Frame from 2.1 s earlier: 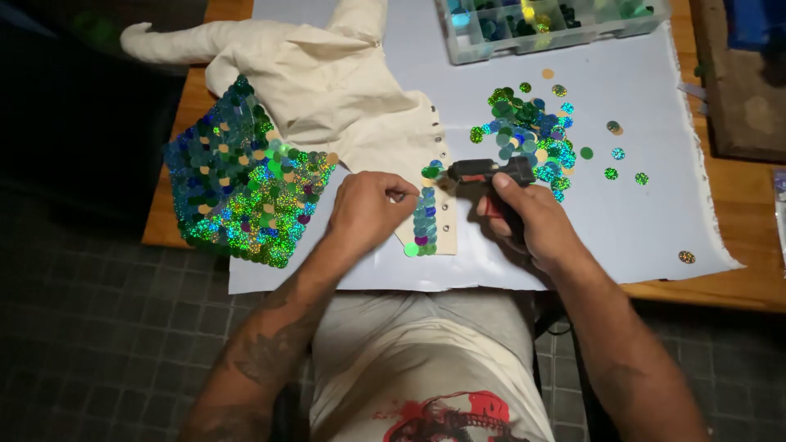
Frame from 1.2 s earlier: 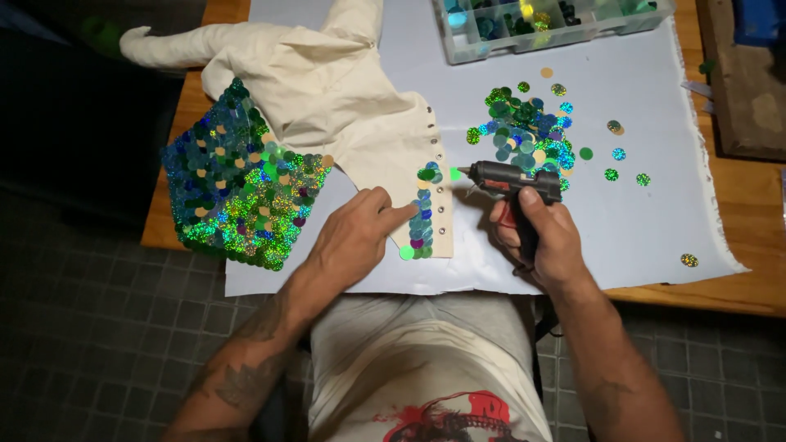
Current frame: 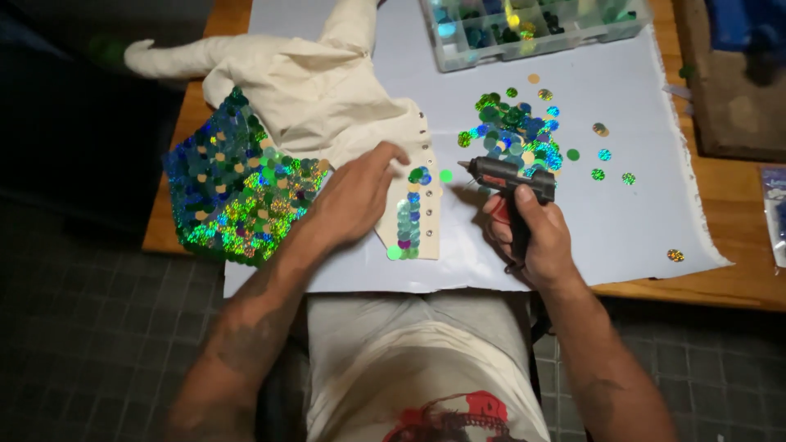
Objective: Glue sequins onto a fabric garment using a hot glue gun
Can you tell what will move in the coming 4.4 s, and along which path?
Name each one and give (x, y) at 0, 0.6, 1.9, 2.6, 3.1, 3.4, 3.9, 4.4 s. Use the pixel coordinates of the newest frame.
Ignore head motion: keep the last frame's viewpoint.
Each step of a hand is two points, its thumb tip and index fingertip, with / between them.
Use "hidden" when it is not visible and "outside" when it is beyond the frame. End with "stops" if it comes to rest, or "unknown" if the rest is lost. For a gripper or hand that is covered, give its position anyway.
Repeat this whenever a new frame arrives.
black hot glue gun: (516, 183) (515, 184) (504, 137) (438, 173) (439, 171) (438, 173) (464, 174) (481, 180)
shiny green sequin: hidden (417, 151) (398, 177) (390, 186) (397, 191) (397, 189) (405, 194) (406, 197)
left hand: (388, 172)/(404, 165) (415, 158)/(417, 153) (391, 179)/(395, 179) (385, 186)/(387, 182) (387, 194)/(388, 192) (389, 192)/(387, 189) (396, 194)/(397, 193) (402, 199)/(394, 192)
right hand: (520, 187)/(484, 207) (520, 190)/(485, 213) (460, 164)/(467, 155) (434, 181)/(469, 211) (433, 176)/(462, 210) (428, 181)/(467, 214) (460, 179)/(477, 216) (473, 178)/(474, 221)

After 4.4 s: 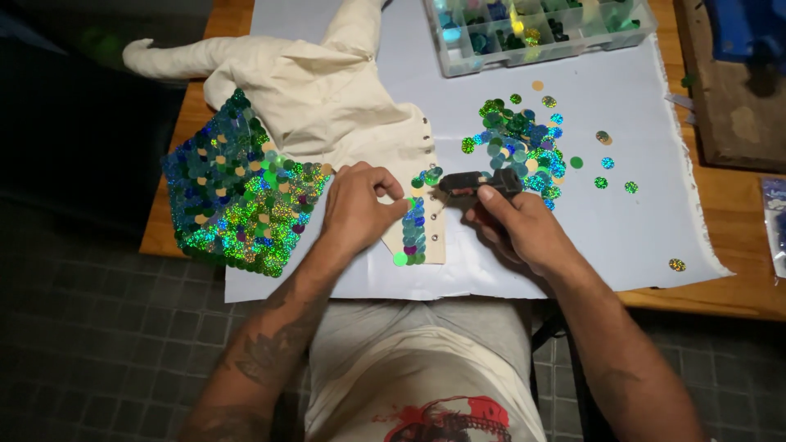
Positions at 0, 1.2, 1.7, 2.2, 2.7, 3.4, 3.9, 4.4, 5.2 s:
black hot glue gun: (486, 187) (501, 197) (520, 225) (515, 208) (460, 184) (446, 177) (445, 177) (451, 177) (503, 187)
teal sequin: hidden hidden (363, 197) (358, 202) (391, 188) (397, 186) (397, 187) (398, 187) (409, 193)
left hand: (405, 204)/(397, 197) (378, 222)/(405, 204) (356, 209)/(376, 180) (357, 211)/(363, 198) (385, 189)/(390, 184) (390, 187)/(391, 180) (390, 188)/(392, 182) (392, 188)/(395, 184) (406, 194)/(398, 183)
right hand: (478, 185)/(478, 228) (480, 210)/(492, 242) (493, 245)/(486, 245) (497, 224)/(486, 225) (450, 193)/(483, 226) (437, 182)/(479, 215) (438, 179)/(478, 215) (440, 181)/(471, 221) (506, 184)/(482, 215)

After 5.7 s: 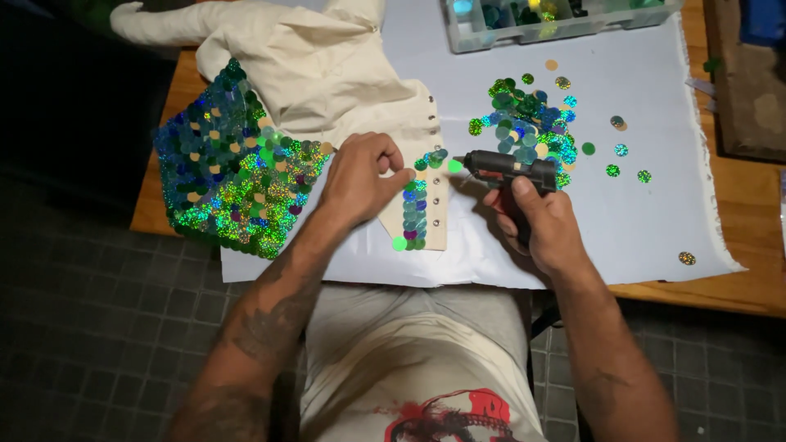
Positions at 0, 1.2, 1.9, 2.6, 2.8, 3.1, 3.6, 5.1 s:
black hot glue gun: (516, 173) (514, 175) (513, 177) (513, 177) (513, 178) (513, 177) (513, 178) (542, 180)
left hand: (409, 177)/(396, 169) (369, 192)/(411, 178) (356, 197)/(405, 172) (369, 206)/(411, 188) (378, 234)/(407, 227) (403, 254)/(397, 241) (394, 256)/(391, 252) (541, 223)/(536, 193)
right hand: (518, 176)/(488, 202) (518, 177)/(486, 200) (514, 180)/(484, 204) (514, 180)/(484, 203) (516, 180)/(484, 200) (512, 180)/(485, 202) (512, 181)/(483, 202) (558, 198)/(535, 179)

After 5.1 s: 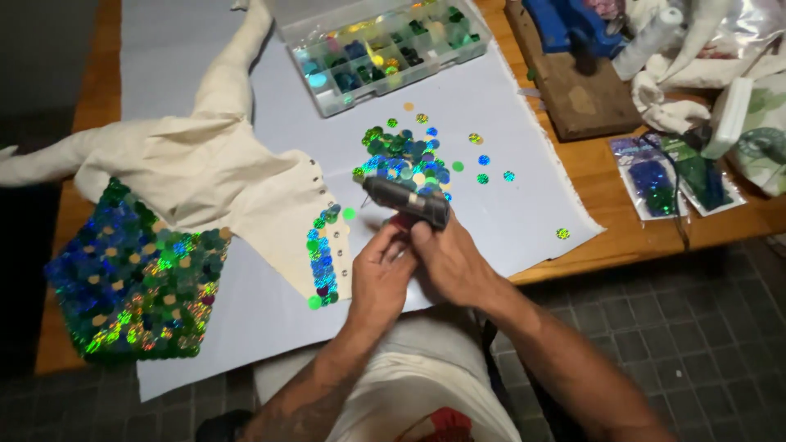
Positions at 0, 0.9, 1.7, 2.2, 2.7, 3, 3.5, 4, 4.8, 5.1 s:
black hot glue gun: (413, 206) (409, 212) (401, 216) (389, 211) (366, 224) (366, 227) (382, 248) (398, 248) stops
long translucent glue stick: hidden hidden hidden (552, 89) (599, 170) (610, 221) (587, 301) (540, 278) (526, 296) (529, 281)
left hand: (426, 242)/(417, 217) (406, 237)/(417, 224) (396, 244)/(405, 233) (384, 238)/(395, 227) (349, 229)/(384, 240) (347, 225)/(386, 213) (381, 257)/(397, 242) (412, 261)/(411, 246) (417, 259)/(418, 245) (418, 259)/(419, 245)
right hand: (418, 220)/(408, 206) (595, 149)/(579, 91) (516, 98)/(526, 93) (576, 60)/(569, 61) (524, 170)/(499, 180) (538, 207)/(531, 214) (469, 262)/(472, 247) (447, 248)/(449, 243) (448, 244)/(450, 238) (436, 241)/(437, 237)

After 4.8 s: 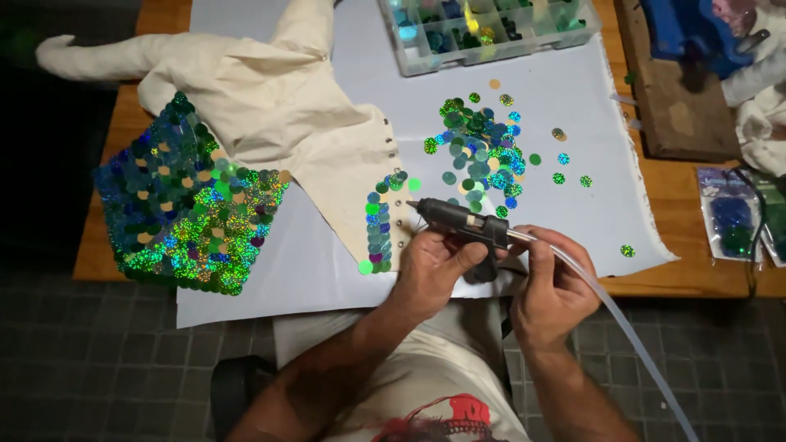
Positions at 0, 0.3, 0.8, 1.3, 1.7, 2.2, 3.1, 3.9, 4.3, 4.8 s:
black hot glue gun: (473, 230) (473, 228) (478, 226) (442, 200) (416, 188) (400, 189) (421, 198) (446, 173) (409, 175) (388, 229)
long translucent glue stick: (614, 312) (622, 298) (619, 298) (589, 250) (568, 221) (546, 202) (548, 254) (573, 224) (562, 210) (540, 224)
left hand: (493, 248)/(494, 233) (491, 248)/(492, 233) (487, 250)/(482, 244) (457, 201)/(457, 208) (426, 186)/(434, 197) (407, 172)/(416, 173) (425, 202)/(429, 206) (362, 227)/(360, 213) (348, 217)/(349, 186) (313, 218)/(331, 183)
right hand: (534, 240)/(536, 234) (521, 234)/(522, 230) (516, 230)/(519, 226) (487, 194)/(492, 187) (458, 173)/(464, 165) (431, 171)/(438, 162) (442, 209)/(463, 182) (455, 195)/(497, 160) (419, 190)/(452, 154) (404, 246)/(410, 207)

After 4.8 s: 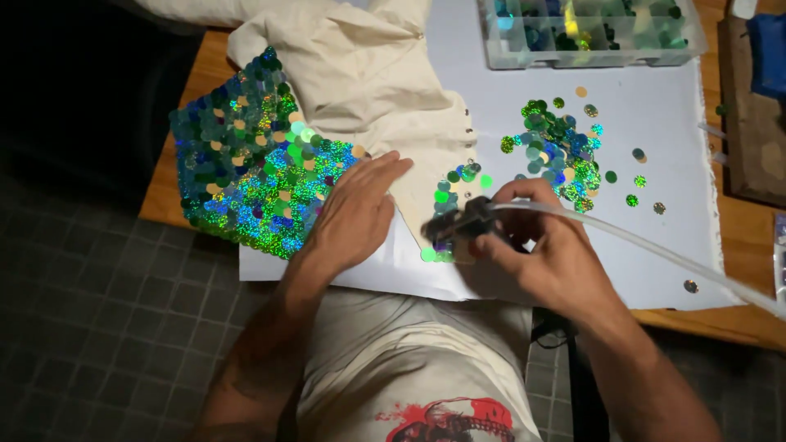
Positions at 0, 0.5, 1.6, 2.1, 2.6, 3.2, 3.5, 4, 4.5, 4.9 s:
black hot glue gun: (469, 223) (686, 182) (692, 236) stops
long translucent glue stick: (651, 248) outside (768, 296) stops
green-gold sequin: hidden hidden hidden (509, 234) (504, 254) stops
blue sequin: hidden hidden hidden hidden hidden hidden (528, 137) (529, 142) (483, 160) (433, 175)
left hand: (386, 198)/(410, 166) (389, 200)/(409, 164) (396, 202)/(402, 176) (397, 200)/(403, 174) (394, 200)/(403, 176) (395, 199)/(404, 175) (396, 199)/(405, 175) (396, 198)/(406, 175) (406, 199)/(412, 180) (405, 200)/(409, 181)
right hand: (483, 243)/(497, 205) (710, 213)/(765, 189) (484, 214)/(484, 186) (476, 297)/(479, 259) (521, 256)/(523, 237) (511, 189)/(515, 179) (548, 158)/(550, 142) (537, 146)/(542, 149) (490, 162)/(493, 158) (433, 178)/(443, 178)

